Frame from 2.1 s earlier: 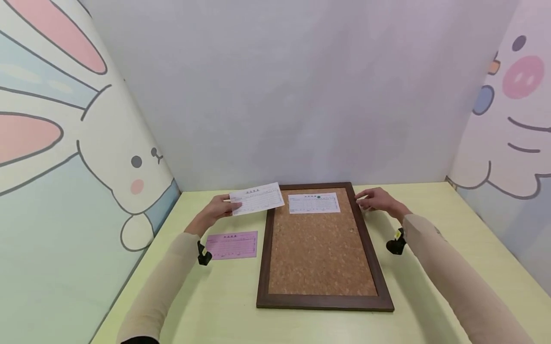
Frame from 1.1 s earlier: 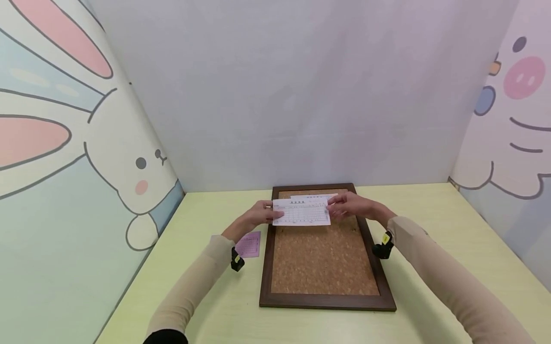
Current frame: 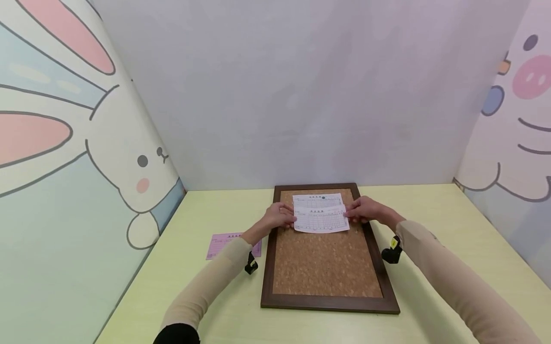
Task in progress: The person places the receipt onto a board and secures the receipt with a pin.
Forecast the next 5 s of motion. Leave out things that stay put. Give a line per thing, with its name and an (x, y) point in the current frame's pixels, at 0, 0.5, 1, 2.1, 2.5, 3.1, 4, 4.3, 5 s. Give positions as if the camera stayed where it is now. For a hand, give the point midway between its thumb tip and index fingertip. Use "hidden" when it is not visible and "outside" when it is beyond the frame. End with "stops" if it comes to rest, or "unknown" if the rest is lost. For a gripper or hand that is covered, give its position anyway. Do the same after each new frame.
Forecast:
left hand: (296, 218) (297, 215) (298, 217) (300, 214) (294, 211) (297, 216) (298, 217) (297, 217) (279, 213)
right hand: (348, 219) (345, 212) (345, 210) (345, 213) (345, 214) (345, 215) (353, 213) (358, 210) (359, 208)

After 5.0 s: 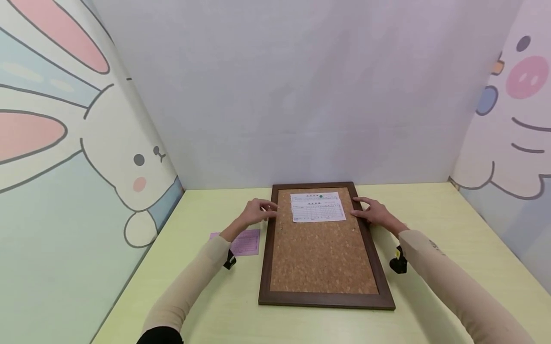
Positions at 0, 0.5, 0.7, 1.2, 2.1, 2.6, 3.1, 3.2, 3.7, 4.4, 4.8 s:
left hand: (276, 212) (245, 221) (234, 226) (224, 234) (226, 247) (226, 246) (226, 243) (226, 243) (228, 241) (288, 230) (295, 224)
right hand: (356, 207) (356, 207) (356, 207) (355, 207) (357, 207) (356, 207) (357, 207) (356, 207) (356, 207) (346, 217) (345, 219)

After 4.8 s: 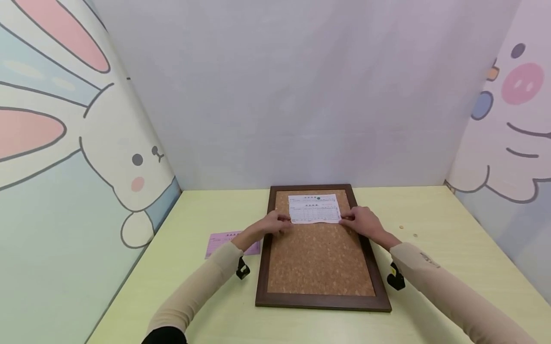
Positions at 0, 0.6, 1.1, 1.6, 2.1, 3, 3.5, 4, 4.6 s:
white paper receipt: (315, 213) (314, 215) (316, 227) stops
orange thumbtack: (401, 227) (401, 227) (401, 227) (401, 227) (401, 227) (385, 226) (384, 222) (384, 227) (371, 220)
left hand: (293, 225) (290, 227) (289, 238) (294, 229) stops
right hand: (342, 221) (342, 222) (339, 227) (353, 214) (405, 229) (391, 228) (392, 225) (389, 229) (376, 223)

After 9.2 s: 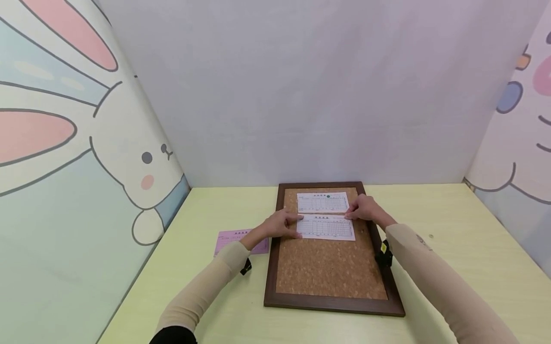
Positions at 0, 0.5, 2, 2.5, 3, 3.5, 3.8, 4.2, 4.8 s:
pink paper receipt: (237, 237) (237, 237) (242, 242) (243, 241) (243, 242) (244, 245) (241, 239) (238, 227) (257, 226)
left hand: (303, 229) (303, 228) (220, 239) (222, 243) (220, 242) (221, 243) (215, 241) (212, 234) (229, 232)
right hand: (350, 219) (351, 219) (373, 225) (373, 224) (373, 224) (356, 216) (329, 224) (290, 230) (286, 224)

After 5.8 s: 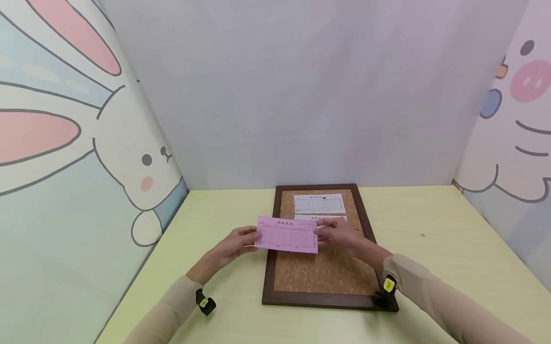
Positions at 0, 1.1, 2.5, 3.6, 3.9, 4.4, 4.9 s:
pink paper receipt: (287, 234) (320, 246) (320, 259) stops
small thumbtack: (423, 234) (423, 234) (423, 234) (423, 234) (422, 235) (417, 234) (380, 237)
left hand: (262, 236) (294, 247) (293, 258) stops
right hand: (316, 230) (347, 241) (350, 252) (421, 228) (430, 235) (423, 237) (385, 241)

